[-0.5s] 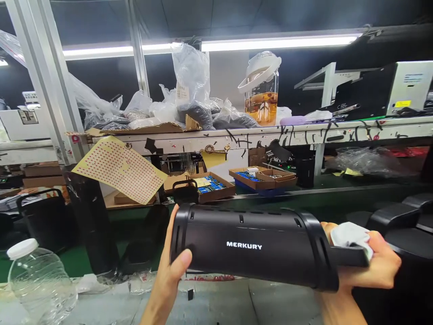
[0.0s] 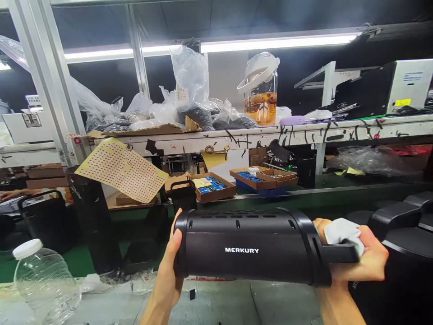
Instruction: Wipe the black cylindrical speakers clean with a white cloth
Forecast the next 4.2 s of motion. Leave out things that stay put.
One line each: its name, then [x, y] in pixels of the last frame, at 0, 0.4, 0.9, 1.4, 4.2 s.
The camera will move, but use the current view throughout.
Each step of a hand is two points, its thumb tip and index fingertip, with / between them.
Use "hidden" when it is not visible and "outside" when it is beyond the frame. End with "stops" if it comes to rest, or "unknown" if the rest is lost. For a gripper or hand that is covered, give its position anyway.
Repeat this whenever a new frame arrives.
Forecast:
black cylindrical Merkury speaker: [250, 247] [240, 237] [222, 255] [215, 262] [218, 232]
white cloth: [344, 235] [309, 207] [269, 277] [226, 255] hidden
left hand: [175, 224]/[178, 214] [170, 237]/[163, 211] [221, 286]/[174, 218] [213, 276]/[173, 221] [153, 235]/[144, 215]
right hand: [341, 231]/[341, 243] [321, 207]/[303, 201] [259, 212]/[260, 226] [227, 299]/[209, 248] unknown

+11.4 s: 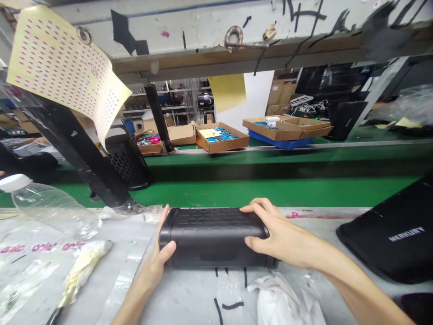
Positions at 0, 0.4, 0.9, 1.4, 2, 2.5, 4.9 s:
black cylindrical Merkury speaker: [216, 237] [217, 237] [217, 238] [217, 237] [216, 238] [216, 238] [224, 288]
left hand: [170, 238]/[165, 211] [171, 239]/[164, 211] [172, 239]/[165, 211] [171, 237]/[164, 209] [171, 238]/[165, 211] [171, 237]/[165, 210] [160, 268]/[175, 225]
right hand: [250, 239]/[242, 214] [250, 239]/[242, 214] [251, 238]/[242, 214] [250, 238]/[242, 214] [250, 238]/[242, 214] [251, 239]/[242, 214] [334, 296]/[318, 258]

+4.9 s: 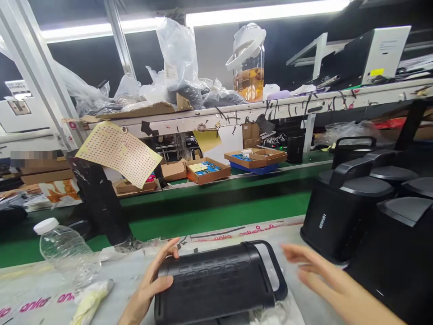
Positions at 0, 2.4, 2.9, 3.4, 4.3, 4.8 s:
black cylindrical Merkury speaker: [215, 283] [217, 228] [214, 225] [215, 227] [202, 232] [213, 227]
white cloth: [272, 315] [243, 217] [237, 204] [234, 206] [225, 212] [227, 199]
left hand: [167, 272]/[176, 241] [220, 251]/[182, 186] [218, 248]/[188, 189] [210, 242]/[193, 193] [183, 206]/[187, 193] [195, 219]/[193, 195]
right hand: [283, 268]/[279, 251] [249, 230]/[232, 219] [231, 184]/[222, 186] [223, 194]/[217, 191] [213, 202]/[207, 200] [219, 190]/[213, 197]

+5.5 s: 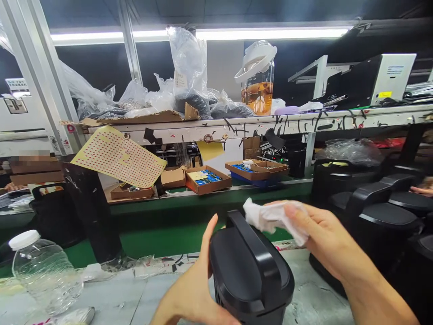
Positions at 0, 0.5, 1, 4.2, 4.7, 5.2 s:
black cylindrical Merkury speaker: [250, 275] [237, 267] [226, 267] [158, 191] [165, 191] [180, 198]
white cloth: [276, 218] [325, 269] [289, 301] stops
left hand: outside/[211, 214] [235, 274]/[207, 210] [200, 227]/[188, 209] [121, 221]/[138, 214] [126, 221]/[137, 220] [131, 221]/[137, 215]
right hand: [284, 208]/[263, 207] [341, 213]/[353, 266] [271, 241]/[262, 236] unknown

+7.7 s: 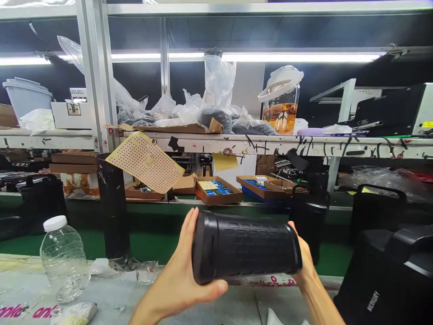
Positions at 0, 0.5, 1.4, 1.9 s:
black cylindrical Merkury speaker: [244, 247] [256, 254] [249, 257] [281, 274]
left hand: [222, 283]/[194, 211] [180, 235]/[177, 208] [163, 276]/[163, 212] [169, 267]/[177, 232]
right hand: [287, 222]/[282, 238] [318, 216]/[314, 235] [344, 239]/[322, 235] [368, 238]/[350, 262]

